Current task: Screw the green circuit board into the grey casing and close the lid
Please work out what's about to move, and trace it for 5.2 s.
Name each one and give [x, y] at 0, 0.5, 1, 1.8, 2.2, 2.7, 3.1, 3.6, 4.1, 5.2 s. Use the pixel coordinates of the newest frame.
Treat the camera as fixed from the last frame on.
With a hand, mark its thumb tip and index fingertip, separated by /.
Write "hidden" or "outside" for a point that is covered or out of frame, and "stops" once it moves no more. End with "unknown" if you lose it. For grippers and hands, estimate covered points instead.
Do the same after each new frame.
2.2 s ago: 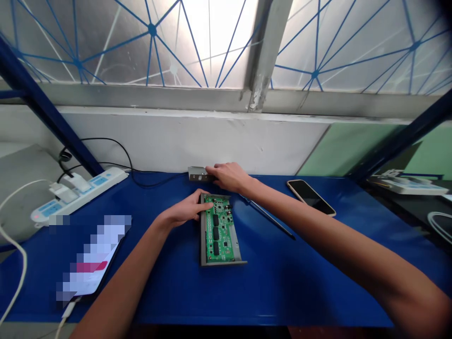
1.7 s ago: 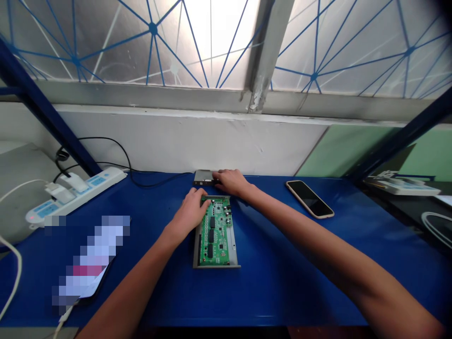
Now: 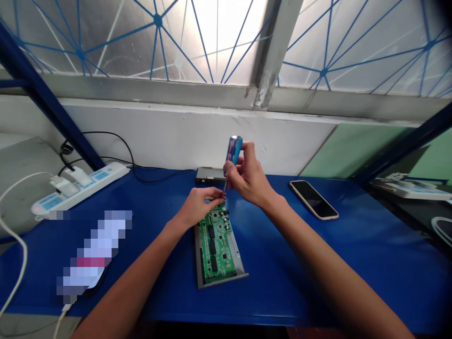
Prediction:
right hand: [224, 163]/[229, 154] [225, 162]/[227, 153] [214, 169]/[229, 170] [214, 171]/[218, 171] [217, 169]/[228, 171] [213, 171]/[221, 173] [216, 168]/[229, 171] [215, 172]/[215, 168] [214, 181]/[225, 177] [215, 183]/[225, 184]

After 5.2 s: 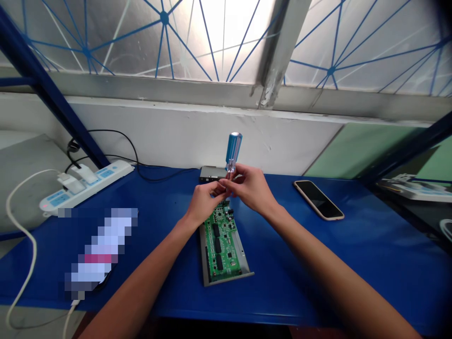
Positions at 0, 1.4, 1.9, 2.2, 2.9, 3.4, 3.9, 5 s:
right hand: [221, 182]/[231, 183] [225, 180]/[224, 183] [221, 181]/[231, 180] [224, 181]/[225, 184] [221, 181]/[229, 183] [223, 182]/[218, 183] [222, 181]/[228, 181] [225, 182]/[226, 186]

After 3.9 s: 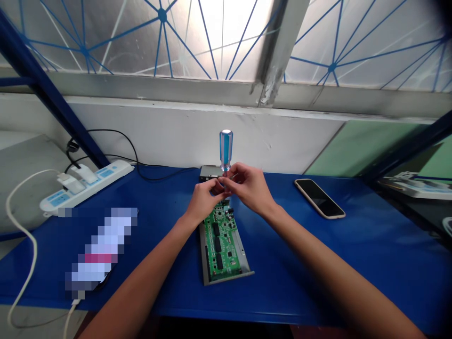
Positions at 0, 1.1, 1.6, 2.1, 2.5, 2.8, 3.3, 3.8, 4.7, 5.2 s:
grey casing with green circuit board: [223, 242] [223, 242] [223, 242] [223, 242] [223, 242] [223, 242] [237, 243] stops
blue-handled screwdriver: [225, 165] [227, 163] [235, 157] [254, 143] [253, 146] [253, 147] [234, 155] [225, 163] stops
small black screw: hidden hidden hidden [203, 199] [180, 202] hidden hidden hidden hidden hidden
left hand: [233, 191]/[222, 195] [230, 193]/[224, 192] [217, 192]/[219, 188] [204, 200]/[203, 200] [179, 203]/[180, 201] [193, 211]/[195, 201] [221, 218]/[220, 204] [224, 218]/[223, 205] [227, 198]/[229, 198] [226, 197]/[227, 197]
right hand: [221, 180]/[227, 180] [225, 181]/[226, 185] [229, 174]/[226, 174] [239, 155]/[238, 155] [238, 156]/[239, 156] [240, 156]/[241, 160] [226, 166]/[229, 174] [220, 175]/[222, 183] [217, 169]/[231, 173] [217, 171]/[231, 171]

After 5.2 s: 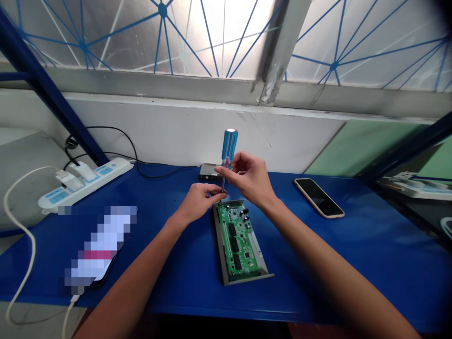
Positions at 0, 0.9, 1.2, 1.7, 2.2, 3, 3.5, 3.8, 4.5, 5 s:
right hand: [217, 169]/[231, 170] [215, 170]/[218, 169] [219, 165]/[219, 168] [218, 180]/[225, 180] [220, 181]/[219, 184] [217, 183]/[227, 186] [220, 182]/[219, 187] [218, 184]/[222, 183] [220, 181]/[218, 185] [216, 178]/[226, 182]

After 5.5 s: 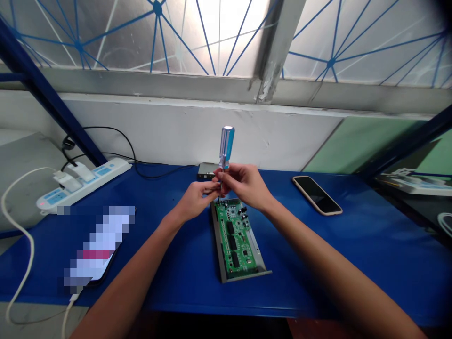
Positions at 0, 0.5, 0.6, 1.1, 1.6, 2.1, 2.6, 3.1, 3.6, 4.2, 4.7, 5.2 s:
blue-handled screwdriver: [224, 161] [223, 161] [221, 162] [222, 162] [218, 163] [219, 162] [219, 162] [222, 162] [221, 160] [225, 161] [245, 146] [252, 145]
small black screw: hidden hidden hidden hidden hidden hidden hidden hidden hidden hidden [214, 196] [186, 202]
left hand: [223, 192]/[226, 193] [228, 192]/[219, 195] [227, 191]/[217, 194] [222, 194]/[225, 195] [226, 192]/[219, 193] [224, 195]/[228, 193] [226, 191]/[220, 192] [223, 195]/[227, 194] [226, 191]/[220, 192] [217, 189]/[215, 186] [217, 200]/[216, 198] [183, 202]/[187, 201]
right hand: [217, 174]/[215, 179] [215, 178]/[224, 180] [215, 178]/[221, 182] [216, 178]/[210, 180] [214, 179]/[222, 180] [217, 179]/[214, 181] [213, 180]/[220, 179] [216, 178]/[212, 178] [213, 179]/[221, 179] [218, 179]/[215, 182] [228, 160]/[228, 161] [234, 155]/[234, 157]

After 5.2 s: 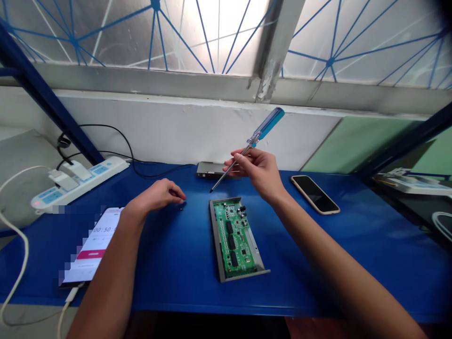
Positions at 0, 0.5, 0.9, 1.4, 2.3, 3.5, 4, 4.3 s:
grey casing with green circuit board: [236, 239] [237, 240] [253, 229] [239, 233] [247, 223] stops
blue-handled screwdriver: [251, 144] [272, 155] [289, 159] [305, 155] [247, 146] [234, 161] stops
left hand: [182, 201]/[185, 201] [209, 234]/[216, 215] [260, 253]/[241, 236] [244, 206]/[252, 195] [219, 199]/[209, 208] [229, 190]/[232, 189] stops
right hand: [234, 154]/[234, 156] [256, 161]/[253, 164] [274, 162]/[271, 165] [288, 156]/[283, 159] [235, 154]/[235, 166] [226, 169]/[227, 183] [226, 161]/[238, 165] [224, 161]/[229, 159]

